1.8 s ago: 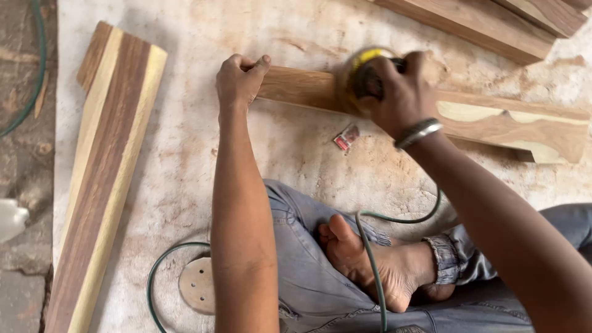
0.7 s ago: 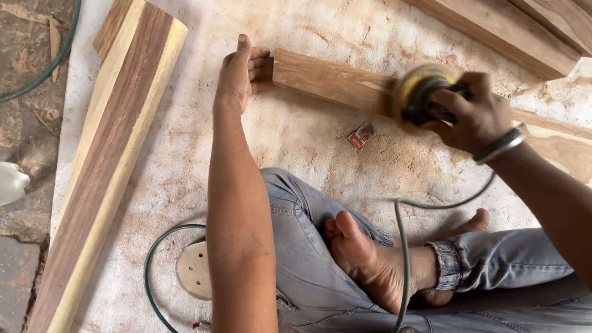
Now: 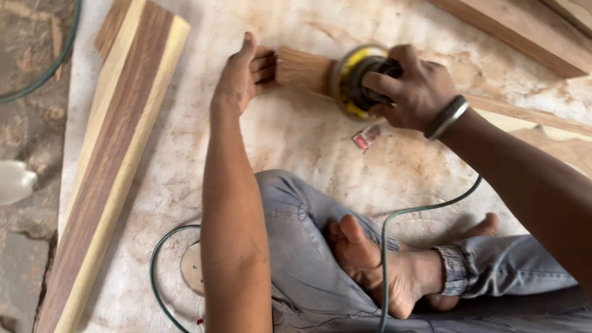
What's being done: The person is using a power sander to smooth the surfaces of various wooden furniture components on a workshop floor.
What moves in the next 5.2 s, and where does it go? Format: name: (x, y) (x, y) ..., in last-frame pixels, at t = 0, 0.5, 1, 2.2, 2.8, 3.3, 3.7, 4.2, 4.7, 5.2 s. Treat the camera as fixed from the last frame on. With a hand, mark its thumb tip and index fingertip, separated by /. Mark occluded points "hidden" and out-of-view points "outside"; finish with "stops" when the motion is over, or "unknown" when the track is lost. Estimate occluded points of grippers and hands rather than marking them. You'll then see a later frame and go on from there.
yellow and black corded orbital sander: (366, 82) (262, 46) (278, 53) (372, 97) (331, 75) (313, 74) (308, 73) (305, 77) (301, 81) (401, 123)
tapered wooden leg with brown and pale faces: (444, 111) (417, 91) (417, 91) (439, 120) (412, 121) (452, 117) stops
left hand: (248, 34)/(269, 49) (205, 20)/(219, 14) (264, 20)/outside (237, 31)/(269, 44) (237, 29)/(272, 35) (329, 66)/(319, 19) (326, 76)/(314, 25) (326, 70)/(316, 36) (320, 76)/(304, 41) (443, 130)/(418, 87)
right hand: (371, 110)/(367, 77) (276, 74)/(251, 41) (282, 67)/(269, 37) (378, 122)/(363, 79) (342, 95)/(317, 45) (326, 91)/(298, 44) (310, 82)/(292, 50) (321, 91)/(293, 45) (313, 96)/(285, 49) (392, 142)/(395, 105)

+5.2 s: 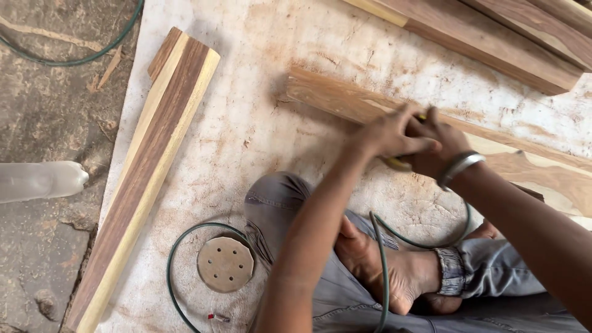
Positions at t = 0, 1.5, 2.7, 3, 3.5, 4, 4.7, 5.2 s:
yellow and black corded orbital sander: (403, 143) (433, 134) (328, 83) (306, 77) (493, 149) (422, 114) (391, 116) (528, 172)
left hand: (439, 149)/(419, 114) (459, 114)/(449, 115) (345, 51)/(356, 43) (311, 53)/(327, 41) (524, 127)/(529, 134) (439, 88)/(447, 81) (387, 103)/(394, 92) (559, 158)/(569, 161)
right hand: (396, 161)/(399, 128) (420, 130)/(433, 123) (326, 79)/(335, 68) (303, 84)/(311, 54) (462, 159)/(496, 125) (409, 122)/(423, 101) (380, 130)/(388, 102) (505, 174)/(531, 161)

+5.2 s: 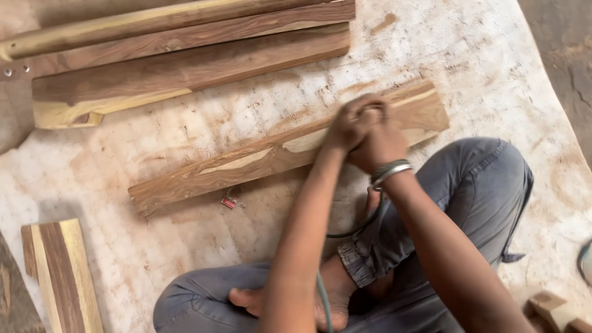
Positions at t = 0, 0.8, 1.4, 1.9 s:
yellow and black corded orbital sander: (366, 134) (211, 182) (170, 190) (356, 130)
left hand: (373, 112)/(387, 105) (197, 159)/(202, 139) (150, 184)/(159, 162) (359, 111)/(374, 104)
right hand: (353, 147)/(366, 121) (209, 194)/(214, 173) (170, 206)/(164, 188) (342, 147)/(355, 125)

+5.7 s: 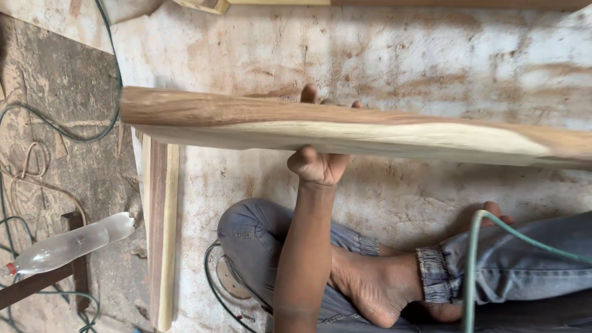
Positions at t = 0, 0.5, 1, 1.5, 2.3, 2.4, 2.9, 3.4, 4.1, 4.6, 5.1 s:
yellow and black corded orbital sander: hidden hidden hidden (421, 120) (416, 105) (416, 93) (414, 93) (426, 114) (447, 110) (457, 97) (457, 120)
tapered wooden leg with brown and pale faces: (356, 131) (379, 118) (357, 122) (362, 105) (332, 110) (329, 113) (331, 130) (335, 123) (353, 110) (330, 135) (353, 119)
left hand: (306, 154)/(311, 93) (258, 116)/(267, 103) (324, 144)/(305, 97) (378, 107)/(355, 64) (347, 69)/(345, 95) (345, 73)/(344, 96) (343, 95)/(346, 101) (340, 80)/(343, 97) (361, 62)/(352, 89) (363, 113)/(348, 100) (382, 141)/(366, 94)

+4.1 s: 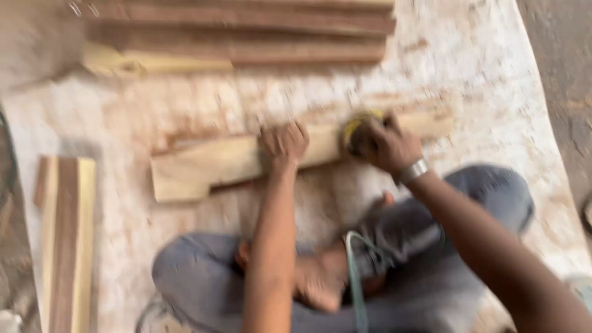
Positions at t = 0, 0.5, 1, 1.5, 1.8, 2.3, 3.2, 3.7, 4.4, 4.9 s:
yellow and black corded orbital sander: (366, 135) (371, 126) (376, 138) (377, 127) (366, 131) (379, 128) (386, 131) (389, 127) (407, 125) (392, 130)
tapered wooden leg with brown and pale faces: (301, 148) (292, 165) (302, 153) (297, 159) (292, 170) (295, 155) (288, 162) (286, 171) (291, 171) (285, 164)
left hand: (297, 116)/(292, 136) (313, 146)/(296, 141) (324, 170)/(303, 138) (328, 172)/(310, 143) (318, 155)/(314, 143) (326, 173)/(302, 147) (323, 174)/(304, 148) (322, 165)/(310, 148) (333, 175)/(311, 150) (328, 172)/(304, 147)
right hand: (360, 142)/(364, 120) (360, 126)/(362, 110) (371, 148)/(375, 128) (368, 128)/(373, 108) (358, 129)/(356, 112) (375, 143)/(378, 125) (382, 136)/(386, 120) (380, 127)/(382, 109) (396, 122)/(402, 104) (394, 142)/(396, 115)

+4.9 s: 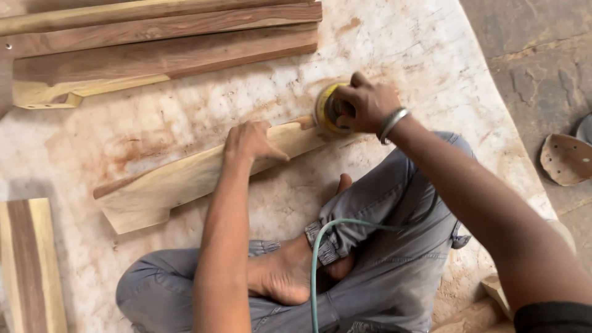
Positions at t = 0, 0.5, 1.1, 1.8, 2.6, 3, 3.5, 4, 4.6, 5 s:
yellow and black corded orbital sander: (338, 109) (347, 98) (341, 92) (335, 93) (330, 85) (343, 78) (340, 80) (357, 68) (344, 80) (379, 66)
tapered wooden leg with brown and pale faces: (242, 157) (246, 157) (245, 152) (232, 131) (227, 138) (220, 142) (220, 140) (231, 129) (230, 139) (235, 137)
left hand: (285, 160)/(260, 139) (288, 161)/(262, 138) (291, 156)/(266, 130) (266, 143)/(247, 115) (274, 137)/(249, 119) (274, 145)/(244, 123) (267, 137)/(244, 113) (293, 133)/(272, 105) (294, 133)/(272, 107) (300, 134)/(276, 105)
right hand: (341, 121)/(339, 94) (338, 103)/(339, 77) (334, 95)/(334, 67) (327, 105)/(331, 88) (327, 96)/(329, 66) (334, 82)/(346, 54) (334, 92)/(338, 62) (348, 75)/(359, 44) (342, 95)/(343, 70) (369, 62)/(379, 42)

